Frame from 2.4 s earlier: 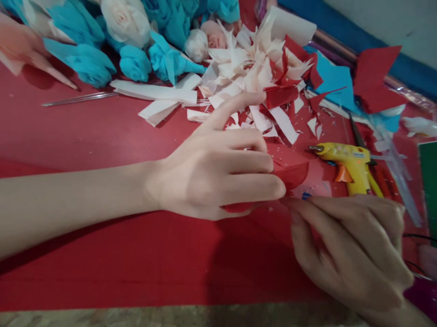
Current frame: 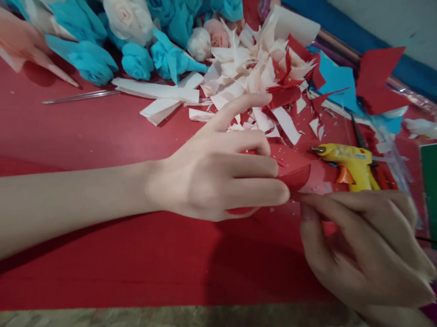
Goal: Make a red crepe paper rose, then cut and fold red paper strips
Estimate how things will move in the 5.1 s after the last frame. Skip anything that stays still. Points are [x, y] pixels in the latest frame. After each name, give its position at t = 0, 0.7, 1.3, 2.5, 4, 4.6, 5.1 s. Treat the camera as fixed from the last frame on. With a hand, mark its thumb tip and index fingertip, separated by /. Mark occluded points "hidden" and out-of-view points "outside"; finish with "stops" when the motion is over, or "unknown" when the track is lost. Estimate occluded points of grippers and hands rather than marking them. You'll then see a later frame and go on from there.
red crepe paper rose: [292, 177] [281, 187] [272, 195] [338, 171] hidden hidden hidden
left hand: [270, 190]/[267, 196] [265, 205]/[270, 202] [271, 214]/[293, 194] unknown
right hand: [305, 203]/[302, 200] [309, 200]/[308, 191] [309, 205]/[298, 219] [374, 215]/[387, 234] unknown

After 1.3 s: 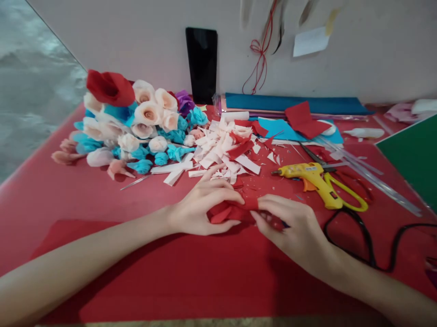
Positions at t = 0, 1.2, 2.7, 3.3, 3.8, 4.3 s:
red crepe paper rose: [236, 209] [247, 188] [237, 224] [250, 193] [241, 208] [231, 188]
left hand: [239, 221]/[242, 205] [244, 222]/[237, 155] [223, 184]/[227, 192] [251, 219]/[252, 219] [254, 226]/[250, 224] [245, 209]/[248, 215]
right hand: [258, 210]/[257, 221] [269, 204]/[273, 211] [277, 206]/[267, 215] [260, 213]/[266, 205] [250, 223]/[253, 211] [267, 210]/[262, 211]

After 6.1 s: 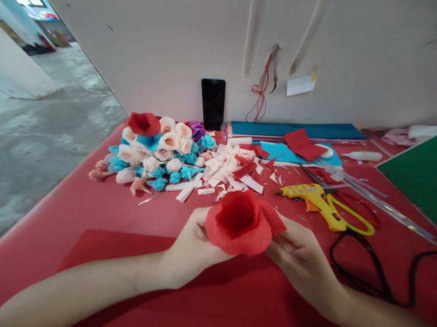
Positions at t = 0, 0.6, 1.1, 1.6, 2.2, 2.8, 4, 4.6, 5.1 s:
red crepe paper rose: [242, 223] [243, 222] [243, 221] [246, 230] [237, 220] [253, 224] [243, 250] [245, 225] [243, 225]
left hand: [254, 246]/[237, 245] [252, 245]/[248, 233] [258, 246]/[254, 231] [257, 248]/[254, 229] [256, 242]/[244, 194] [224, 179]/[251, 177] [244, 261]/[242, 247] [244, 229]/[245, 222] [242, 227]/[243, 221]
right hand: [250, 231]/[242, 234] [253, 232]/[257, 252] [249, 236]/[242, 246] [248, 247]/[246, 250] [248, 240]/[254, 257] [269, 242]/[286, 259] [263, 255]/[267, 263] [282, 213]/[284, 216] [317, 205]/[319, 200]

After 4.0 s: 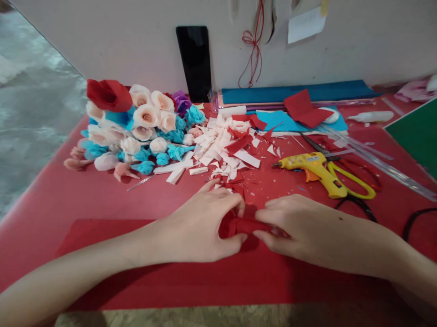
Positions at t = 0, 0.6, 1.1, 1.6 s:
red crepe paper rose: [239, 225] [240, 201] [238, 201] [235, 200]
left hand: [240, 236]/[237, 223] [240, 205]/[240, 198] [238, 203]/[238, 198] [236, 204]/[241, 194]
right hand: [260, 229]/[264, 235] [280, 185]/[282, 188] [318, 174]/[320, 169] [320, 180]/[320, 170]

